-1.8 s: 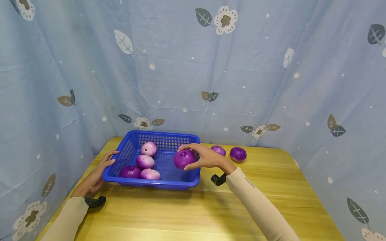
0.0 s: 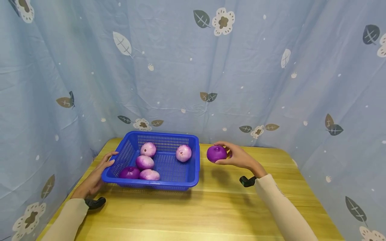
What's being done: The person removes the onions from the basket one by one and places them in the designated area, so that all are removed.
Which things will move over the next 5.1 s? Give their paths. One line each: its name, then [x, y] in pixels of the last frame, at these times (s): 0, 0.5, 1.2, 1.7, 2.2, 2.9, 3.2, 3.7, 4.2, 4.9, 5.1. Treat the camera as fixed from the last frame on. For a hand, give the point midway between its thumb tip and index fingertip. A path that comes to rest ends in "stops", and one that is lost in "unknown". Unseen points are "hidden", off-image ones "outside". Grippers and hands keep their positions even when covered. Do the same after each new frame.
purple onion: [217, 154] [230, 155] [244, 155] [253, 156] [257, 156] [257, 157] [257, 157] stops
right hand: [213, 154] [226, 154] [241, 154] [250, 154] [255, 155] [257, 156] unknown

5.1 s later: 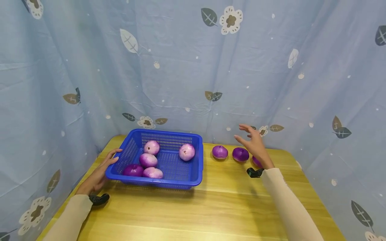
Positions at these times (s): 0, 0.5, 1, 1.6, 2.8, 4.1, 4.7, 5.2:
purple onion: [148, 160] [148, 160] [148, 160] [148, 160] [148, 160] [152, 160] [164, 159] [165, 158]
right hand: [236, 131] [211, 130] [185, 133] [163, 140] [150, 152] [146, 161] [159, 160] [160, 160]

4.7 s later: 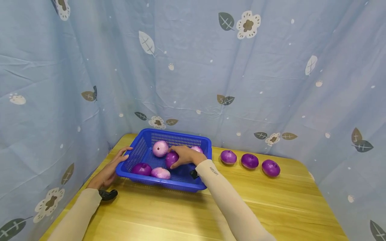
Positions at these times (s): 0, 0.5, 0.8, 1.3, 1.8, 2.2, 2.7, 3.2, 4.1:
purple onion: [173, 159] [174, 159] [176, 154] [184, 149] [190, 146] [199, 144] [209, 144] [220, 146] [232, 157]
right hand: [168, 160] [169, 160] [170, 155] [178, 150] [185, 146] [194, 144] [204, 144] [216, 145] [229, 156]

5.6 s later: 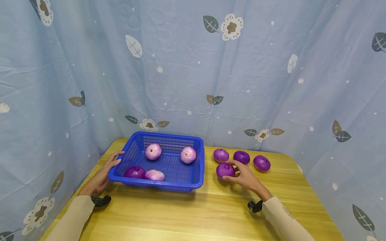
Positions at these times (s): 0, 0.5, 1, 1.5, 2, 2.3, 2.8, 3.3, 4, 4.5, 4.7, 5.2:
right hand: [223, 170] [222, 171] [222, 170] [224, 168] [222, 161] [216, 155] [200, 147] [185, 144] [164, 146] [157, 148] [156, 150] [153, 151]

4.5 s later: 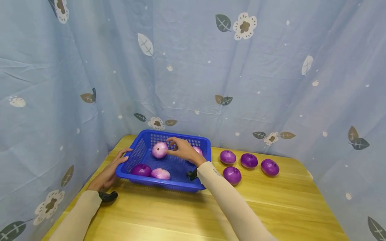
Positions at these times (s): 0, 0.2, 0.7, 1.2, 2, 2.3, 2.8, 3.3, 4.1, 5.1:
purple onion: [160, 150] [160, 150] [159, 150] [156, 156] [154, 161] [155, 163] [162, 162] [164, 160] [163, 154] [177, 147]
right hand: [164, 147] [163, 149] [160, 149] [158, 155] [154, 159] [150, 163] [155, 160] [158, 162] [158, 156] [172, 147]

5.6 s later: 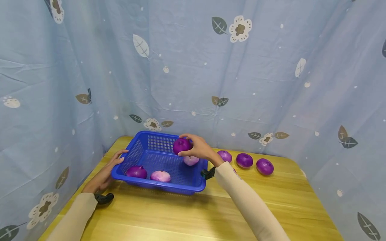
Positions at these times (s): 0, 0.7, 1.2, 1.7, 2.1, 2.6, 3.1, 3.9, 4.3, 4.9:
purple onion: [182, 147] [191, 146] [197, 147] [207, 148] [215, 150] [225, 154] [234, 159] [244, 166] [247, 169] [248, 173]
right hand: [177, 147] [186, 146] [192, 147] [203, 148] [212, 150] [221, 153] [231, 158] [241, 165] [244, 168] [246, 172]

